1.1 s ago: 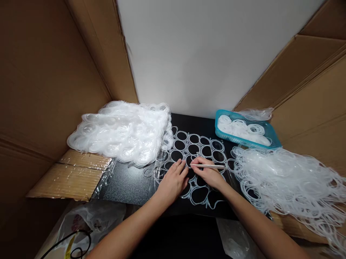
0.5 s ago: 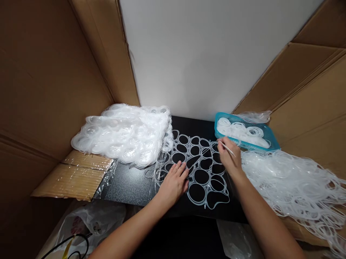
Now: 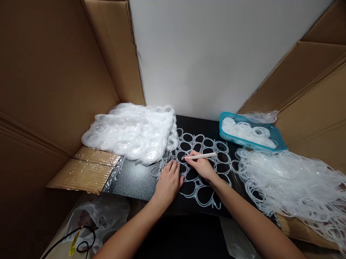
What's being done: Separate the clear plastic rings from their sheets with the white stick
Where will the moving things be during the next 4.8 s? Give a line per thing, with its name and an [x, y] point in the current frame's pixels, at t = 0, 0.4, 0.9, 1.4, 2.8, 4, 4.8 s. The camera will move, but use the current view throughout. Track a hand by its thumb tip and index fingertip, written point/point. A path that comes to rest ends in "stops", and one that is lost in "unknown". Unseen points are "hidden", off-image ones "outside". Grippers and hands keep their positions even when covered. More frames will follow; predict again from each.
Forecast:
white stick: [201, 156] [196, 160] [197, 162] [195, 167] [275, 163] [237, 161] [233, 171]
sheet of clear plastic rings: [196, 165] [195, 166] [194, 165] [194, 165] [198, 165] [193, 173] [185, 166]
clear plastic ring: hidden hidden hidden hidden [244, 162] [212, 158] hidden
left hand: [182, 174]/[180, 163] [182, 174]/[181, 163] [181, 174]/[182, 164] [180, 174]/[182, 164] [199, 190]/[213, 186] [218, 152]/[211, 148] [209, 186]/[210, 172]
right hand: [186, 157]/[188, 162] [182, 159]/[183, 163] [182, 160]/[182, 163] [182, 162]/[180, 164] [248, 155]/[253, 160] [222, 160]/[223, 160] [213, 167]/[214, 170]

